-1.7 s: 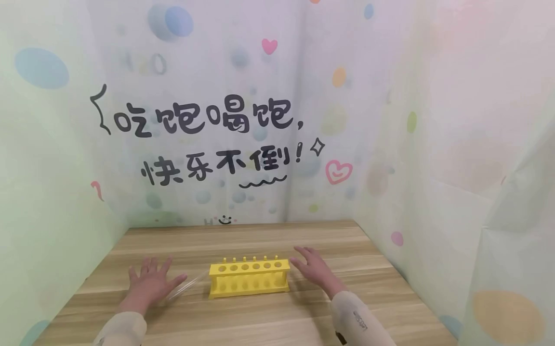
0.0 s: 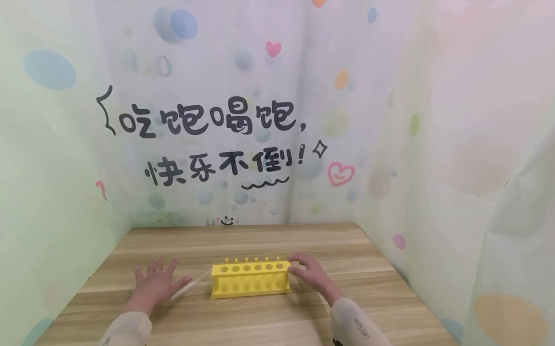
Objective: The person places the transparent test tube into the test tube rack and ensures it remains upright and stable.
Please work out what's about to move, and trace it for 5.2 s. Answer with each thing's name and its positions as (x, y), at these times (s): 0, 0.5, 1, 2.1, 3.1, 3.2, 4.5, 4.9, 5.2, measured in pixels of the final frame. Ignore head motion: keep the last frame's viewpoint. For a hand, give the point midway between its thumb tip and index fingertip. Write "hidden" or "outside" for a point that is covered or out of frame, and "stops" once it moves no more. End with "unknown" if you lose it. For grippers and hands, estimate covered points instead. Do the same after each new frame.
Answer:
transparent test tube: (191, 285) (191, 285) hidden (194, 282) (201, 268) (200, 265) (216, 231) (222, 234) (222, 240)
left hand: (183, 266) (190, 266) (198, 265) (205, 271) (201, 268) (200, 265) (217, 230) (223, 236) (222, 242)

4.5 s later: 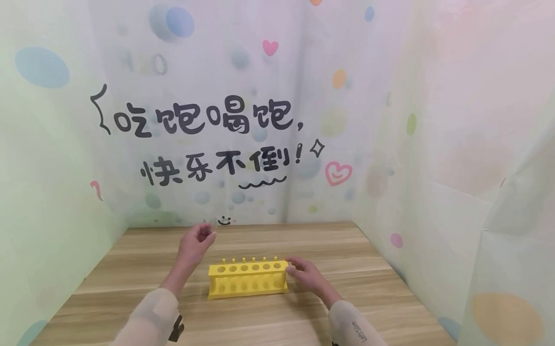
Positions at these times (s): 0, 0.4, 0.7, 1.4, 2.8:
transparent test tube: (213, 232) (219, 234) (219, 240) (220, 252) (220, 268)
left hand: (213, 230) (220, 236) (219, 242) (220, 256) (217, 261)

